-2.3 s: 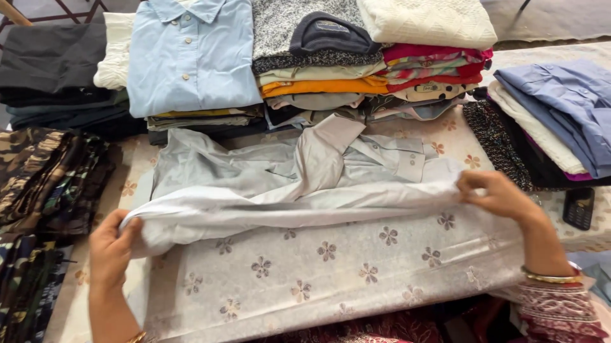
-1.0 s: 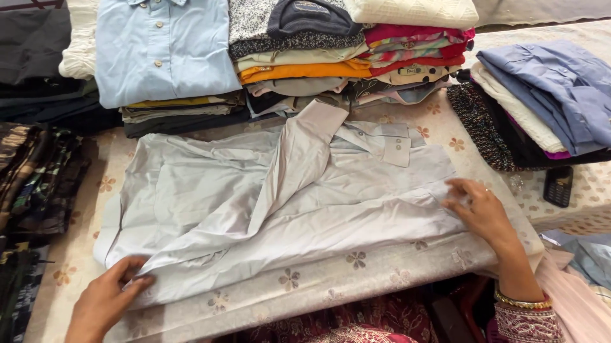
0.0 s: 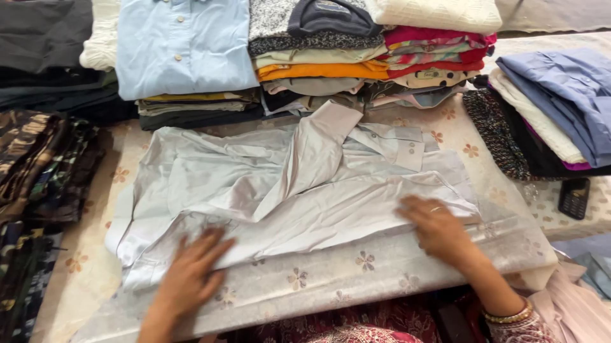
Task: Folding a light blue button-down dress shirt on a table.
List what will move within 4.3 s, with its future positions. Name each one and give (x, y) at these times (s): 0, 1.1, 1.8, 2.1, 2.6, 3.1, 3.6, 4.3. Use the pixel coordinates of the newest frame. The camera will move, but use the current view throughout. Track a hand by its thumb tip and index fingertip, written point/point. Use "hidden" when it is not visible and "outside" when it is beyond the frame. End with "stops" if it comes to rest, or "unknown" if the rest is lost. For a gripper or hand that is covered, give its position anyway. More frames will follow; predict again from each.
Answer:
pale grey-blue dress shirt: (291, 192) (298, 197) (286, 207) (276, 208) (288, 202) (272, 201) (284, 200) (278, 204)
left hand: (223, 273)/(233, 238) (251, 271)/(257, 238) (244, 262)/(255, 239) (243, 265)/(255, 241) (230, 270)/(231, 237) (185, 267)/(179, 236) (165, 268)/(157, 246) (146, 286)/(156, 276)
right hand: (414, 230)/(395, 211) (398, 219)/(389, 188) (420, 180)/(424, 163) (416, 180)/(420, 163) (367, 237)/(355, 203) (325, 143)/(305, 124) (429, 135)/(425, 138) (454, 213)/(440, 210)

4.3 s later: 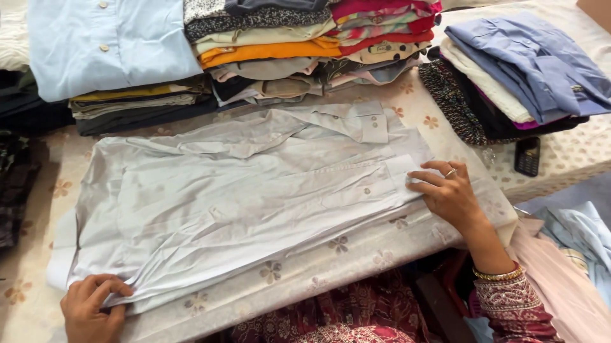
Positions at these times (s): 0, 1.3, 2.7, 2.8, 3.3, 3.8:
pale grey-blue dress shirt: (248, 200) (264, 194) (254, 206) (255, 205) (256, 190) (262, 215)
left hand: (117, 302)/(126, 290) (217, 228)/(204, 209) (160, 181)/(150, 168) (164, 180)/(140, 160) (136, 175)/(119, 148) (134, 216)/(116, 186)
right hand: (424, 188)/(410, 187) (387, 186)/(384, 161) (366, 117)/(358, 107) (356, 117)/(348, 109) (375, 82)/(373, 77) (407, 126)/(402, 129)

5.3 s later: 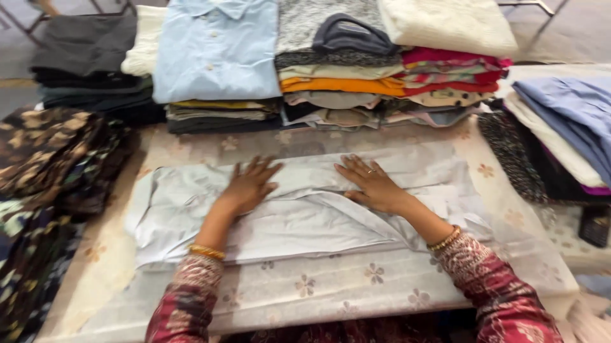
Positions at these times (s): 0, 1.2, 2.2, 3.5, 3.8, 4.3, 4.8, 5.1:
pale grey-blue dress shirt: (305, 208) (314, 205) (307, 204) (317, 201) (315, 204) (312, 204) stops
left hand: (277, 187)/(280, 164) (171, 179)/(151, 167) (177, 172)/(184, 165) (191, 191)/(197, 180) (196, 227)/(206, 181) (205, 185)/(203, 175) (193, 181)/(194, 170) (247, 177)/(248, 166)
right hand: (349, 194)/(342, 163) (403, 164)/(403, 140) (434, 148)/(442, 145) (368, 207)/(365, 196) (408, 177)/(403, 174) (434, 166)/(426, 147) (431, 169)/(432, 153) (427, 176)/(433, 159)

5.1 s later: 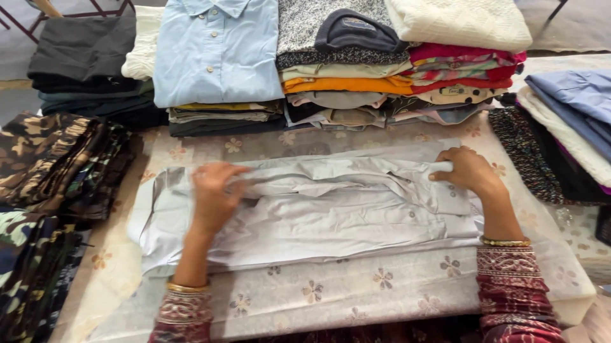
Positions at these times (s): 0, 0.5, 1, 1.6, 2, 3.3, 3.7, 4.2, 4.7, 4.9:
left hand: (246, 184)/(246, 172) (277, 181)/(276, 180) (273, 162)/(271, 165) (255, 204)/(261, 198) (216, 196)/(212, 183) (199, 186)/(196, 179) (259, 217)/(286, 190) (271, 197)/(279, 182) (268, 196)/(281, 183) (271, 219)/(286, 200)
right hand: (431, 178)/(438, 161) (456, 133)/(470, 121) (368, 205)/(355, 170) (398, 193)/(398, 180) (410, 171)/(418, 143) (441, 154)/(457, 145) (443, 186)/(430, 159) (451, 170)/(446, 158) (448, 168)/(446, 159) (458, 188)/(449, 178)

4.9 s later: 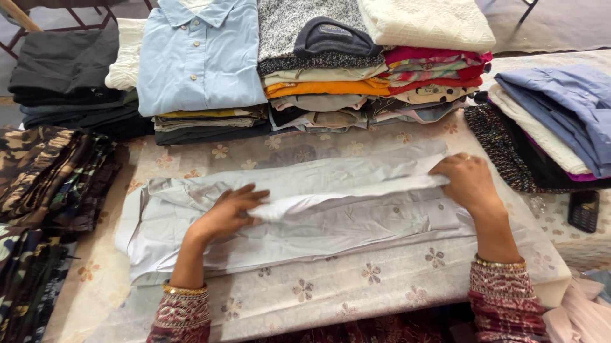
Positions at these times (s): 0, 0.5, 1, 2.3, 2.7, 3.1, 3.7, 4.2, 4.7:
pale grey-blue dress shirt: (301, 212) (301, 209) (307, 210) (296, 210) (285, 207) (303, 206) (303, 195) (315, 205) (303, 204)
left hand: (259, 222)/(273, 202) (202, 196)/(196, 174) (170, 193)/(142, 172) (239, 195)/(230, 169) (229, 193)/(219, 168) (204, 181)/(189, 162) (416, 178)/(414, 162) (184, 175)/(181, 169) (171, 181)/(166, 172)
right hand: (440, 183)/(431, 173) (417, 168)/(416, 152) (417, 161)/(429, 134) (421, 161)/(429, 140) (435, 153)/(447, 135) (434, 177)/(458, 148) (432, 184)/(453, 168) (417, 159)/(417, 140) (408, 152)/(416, 150)

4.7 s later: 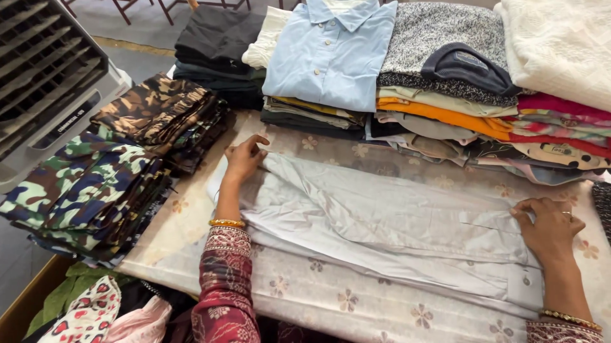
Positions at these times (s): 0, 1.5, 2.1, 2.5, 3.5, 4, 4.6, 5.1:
pale grey-blue dress shirt: (377, 221) (369, 229) (349, 218) (341, 215) (338, 215) (345, 214) (344, 218) (348, 219)
left hand: (268, 155)/(267, 146) (330, 181)/(336, 149) (537, 244)/(537, 222) (494, 216)/(500, 203) (458, 215)/(468, 206) (430, 213)/(438, 200) (412, 228)/(428, 227) (447, 231)/(444, 195)
right hand: (513, 211)/(523, 212) (539, 249)/(578, 225) (547, 248)/(565, 234) (518, 240)/(538, 200) (430, 249)/(439, 216) (475, 275)/(467, 256) (458, 243)/(463, 237) (456, 242)/(465, 221)

